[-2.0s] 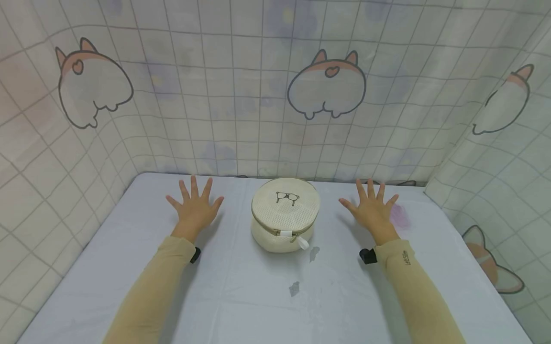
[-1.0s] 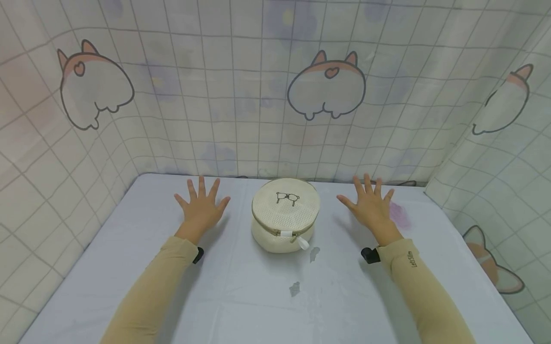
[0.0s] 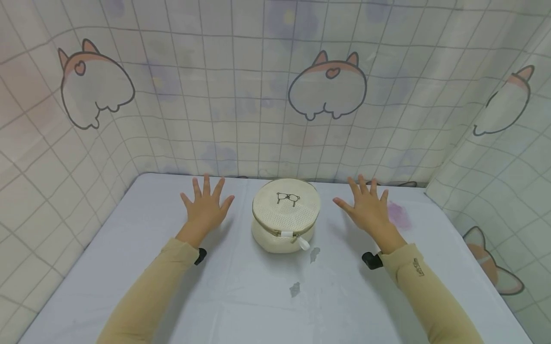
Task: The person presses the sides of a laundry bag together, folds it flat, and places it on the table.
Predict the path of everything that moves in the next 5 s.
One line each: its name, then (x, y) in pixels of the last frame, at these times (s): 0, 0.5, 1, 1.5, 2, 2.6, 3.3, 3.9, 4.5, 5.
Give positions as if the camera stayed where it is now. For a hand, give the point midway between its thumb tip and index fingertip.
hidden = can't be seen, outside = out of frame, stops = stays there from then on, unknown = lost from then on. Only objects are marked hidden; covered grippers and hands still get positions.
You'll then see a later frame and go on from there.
left hand: (229, 187) (231, 186) (229, 186) (232, 185) (235, 185) (239, 186) (241, 188) (244, 188) (249, 191) (255, 195)

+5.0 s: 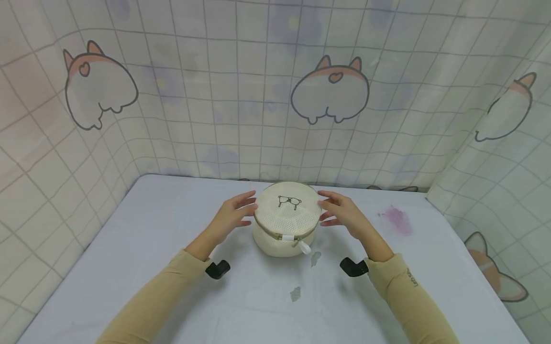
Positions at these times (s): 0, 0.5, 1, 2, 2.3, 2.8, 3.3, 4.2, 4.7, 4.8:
right hand: (316, 196) (315, 197) (314, 197) (313, 200) (312, 200) (311, 201) (310, 202) (308, 205) stops

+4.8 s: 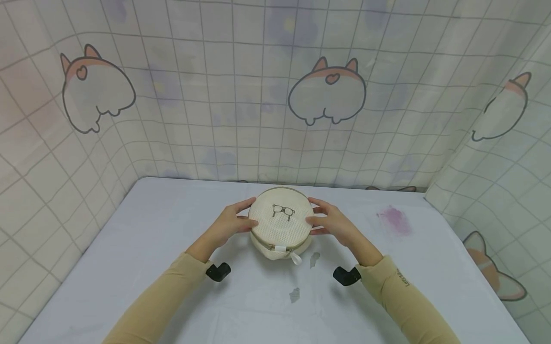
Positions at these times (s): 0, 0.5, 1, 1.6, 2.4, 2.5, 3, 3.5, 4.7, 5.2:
right hand: (306, 207) (305, 208) (304, 209) (303, 210) (303, 212) (302, 213) (302, 214) stops

